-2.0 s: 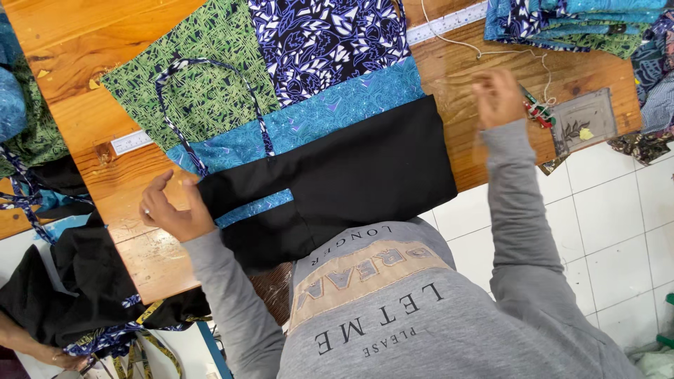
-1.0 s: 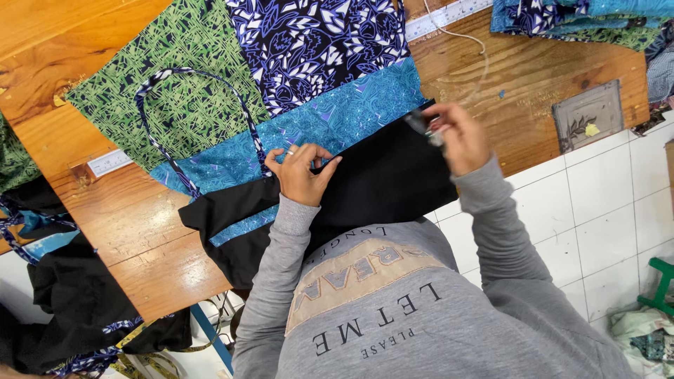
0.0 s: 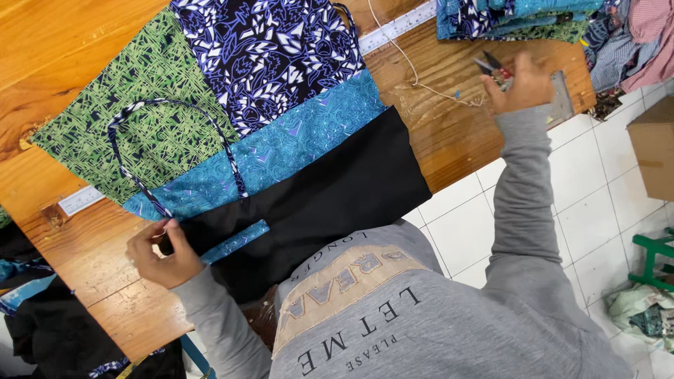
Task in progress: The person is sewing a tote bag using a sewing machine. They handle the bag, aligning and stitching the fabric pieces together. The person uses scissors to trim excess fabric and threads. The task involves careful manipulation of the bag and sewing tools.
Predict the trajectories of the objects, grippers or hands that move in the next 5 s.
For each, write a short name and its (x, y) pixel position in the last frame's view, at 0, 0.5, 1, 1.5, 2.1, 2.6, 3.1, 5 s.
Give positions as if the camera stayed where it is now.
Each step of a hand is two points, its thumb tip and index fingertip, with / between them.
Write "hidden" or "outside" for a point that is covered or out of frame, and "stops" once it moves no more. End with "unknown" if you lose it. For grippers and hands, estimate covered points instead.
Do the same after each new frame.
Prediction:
patchwork tote bag with black lining: (258, 163) (260, 127) (243, 91) (267, 121) (240, 123) (274, 153) (273, 146) (257, 96)
red and green thread snips on a string: (499, 73) (456, 113) stops
left hand: (181, 217)/(172, 220) (146, 195)/(130, 196) (254, 192)/(222, 167) (223, 316)/(191, 288) (217, 167)/(181, 134) (201, 240)/(173, 227) (185, 235)/(175, 227) unknown
right hand: (485, 78)/(510, 62) (380, 48)/(379, 51) (317, 159)/(302, 129) (458, 141)/(447, 130) (299, 92)/(287, 57) (359, 189)/(352, 155) (395, 10)/outside (405, 113)/(399, 85)

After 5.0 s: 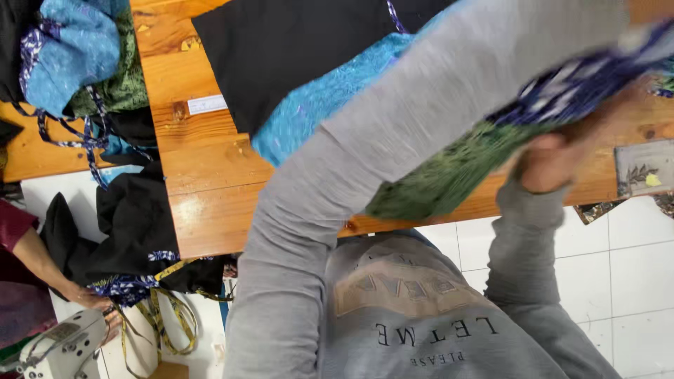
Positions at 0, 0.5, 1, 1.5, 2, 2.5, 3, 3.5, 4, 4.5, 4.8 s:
patchwork tote bag with black lining: (369, 84) (379, 100) outside (357, 81) (357, 143) (353, 139) (354, 133) (352, 137) (360, 144) stops
right hand: (520, 132)/(519, 106) outside unknown

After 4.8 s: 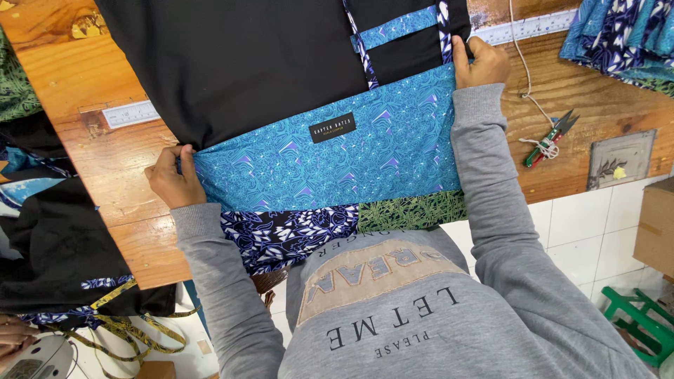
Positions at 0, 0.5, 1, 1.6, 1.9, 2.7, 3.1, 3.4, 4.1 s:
left hand: (189, 143)/(189, 152) (305, 117)/(299, 106) (303, 120)/(299, 115) (302, 115)/(298, 111) (302, 114)/(299, 110) (311, 107)/(299, 105) (309, 101)/(299, 102) stops
right hand: (455, 40)/(471, 61) (328, 113)/(322, 101) (327, 111)/(331, 104) (330, 105)/(337, 91) (329, 105)/(338, 88) (324, 105)/(340, 86) (319, 101)/(336, 90) (316, 103)/(334, 88) (320, 103)/(330, 92)

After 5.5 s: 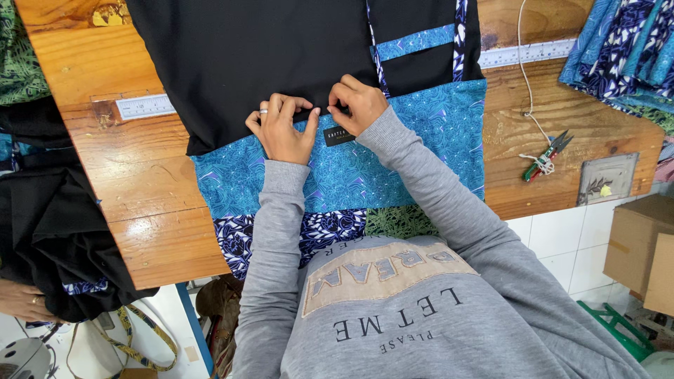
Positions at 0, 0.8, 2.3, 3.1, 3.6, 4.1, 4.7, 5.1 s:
left hand: (318, 108)/(308, 109) (318, 108)/(307, 110) (319, 110)/(309, 110) (322, 120)/(310, 113) (324, 119)/(312, 113) (321, 119)/(312, 113) (317, 119)/(313, 116) (322, 127)/(313, 122)

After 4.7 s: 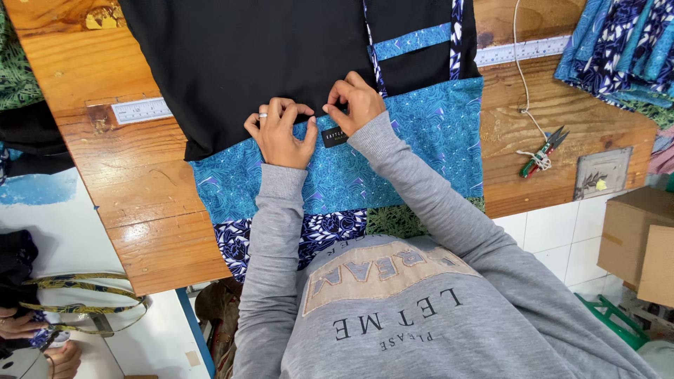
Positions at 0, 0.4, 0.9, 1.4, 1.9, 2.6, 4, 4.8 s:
left hand: (313, 118)/(308, 115) (318, 126)/(309, 121) (314, 127)/(310, 127) (314, 130)/(311, 132) (318, 132)/(313, 134) (312, 137)/(313, 138) (316, 137)/(316, 141) (325, 137)/(320, 136)
right hand: (325, 109)/(336, 103) (327, 108)/(330, 107) (320, 124)/(324, 120) (328, 130)/(330, 125) (325, 132)/(331, 130) (328, 134)/(334, 133) (324, 135)/(330, 131) (327, 129)/(332, 126)

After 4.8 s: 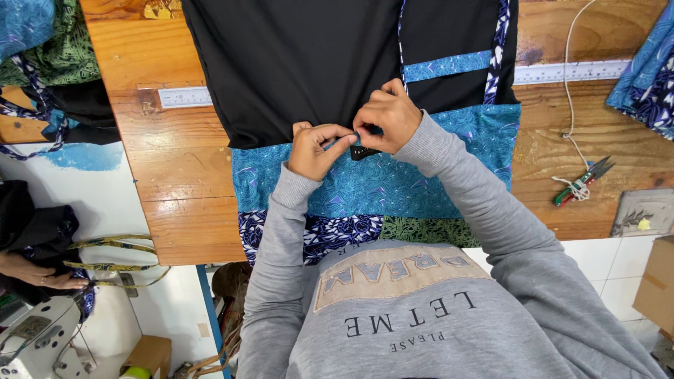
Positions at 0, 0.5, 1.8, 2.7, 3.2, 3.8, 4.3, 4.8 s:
left hand: (355, 141)/(351, 140) (351, 139)/(348, 141) (347, 137)/(345, 140) (347, 139)/(345, 139) (342, 131)/(343, 139) (345, 131)/(322, 137) (280, 144)/(262, 153) (273, 134)/(246, 149)
right hand: (359, 134)/(364, 131) (369, 137)/(370, 134) (366, 139)/(368, 137) (363, 139)/(367, 137) (360, 137)/(363, 135) (365, 112)/(385, 110) (464, 90)/(476, 98) (466, 77)/(483, 89)

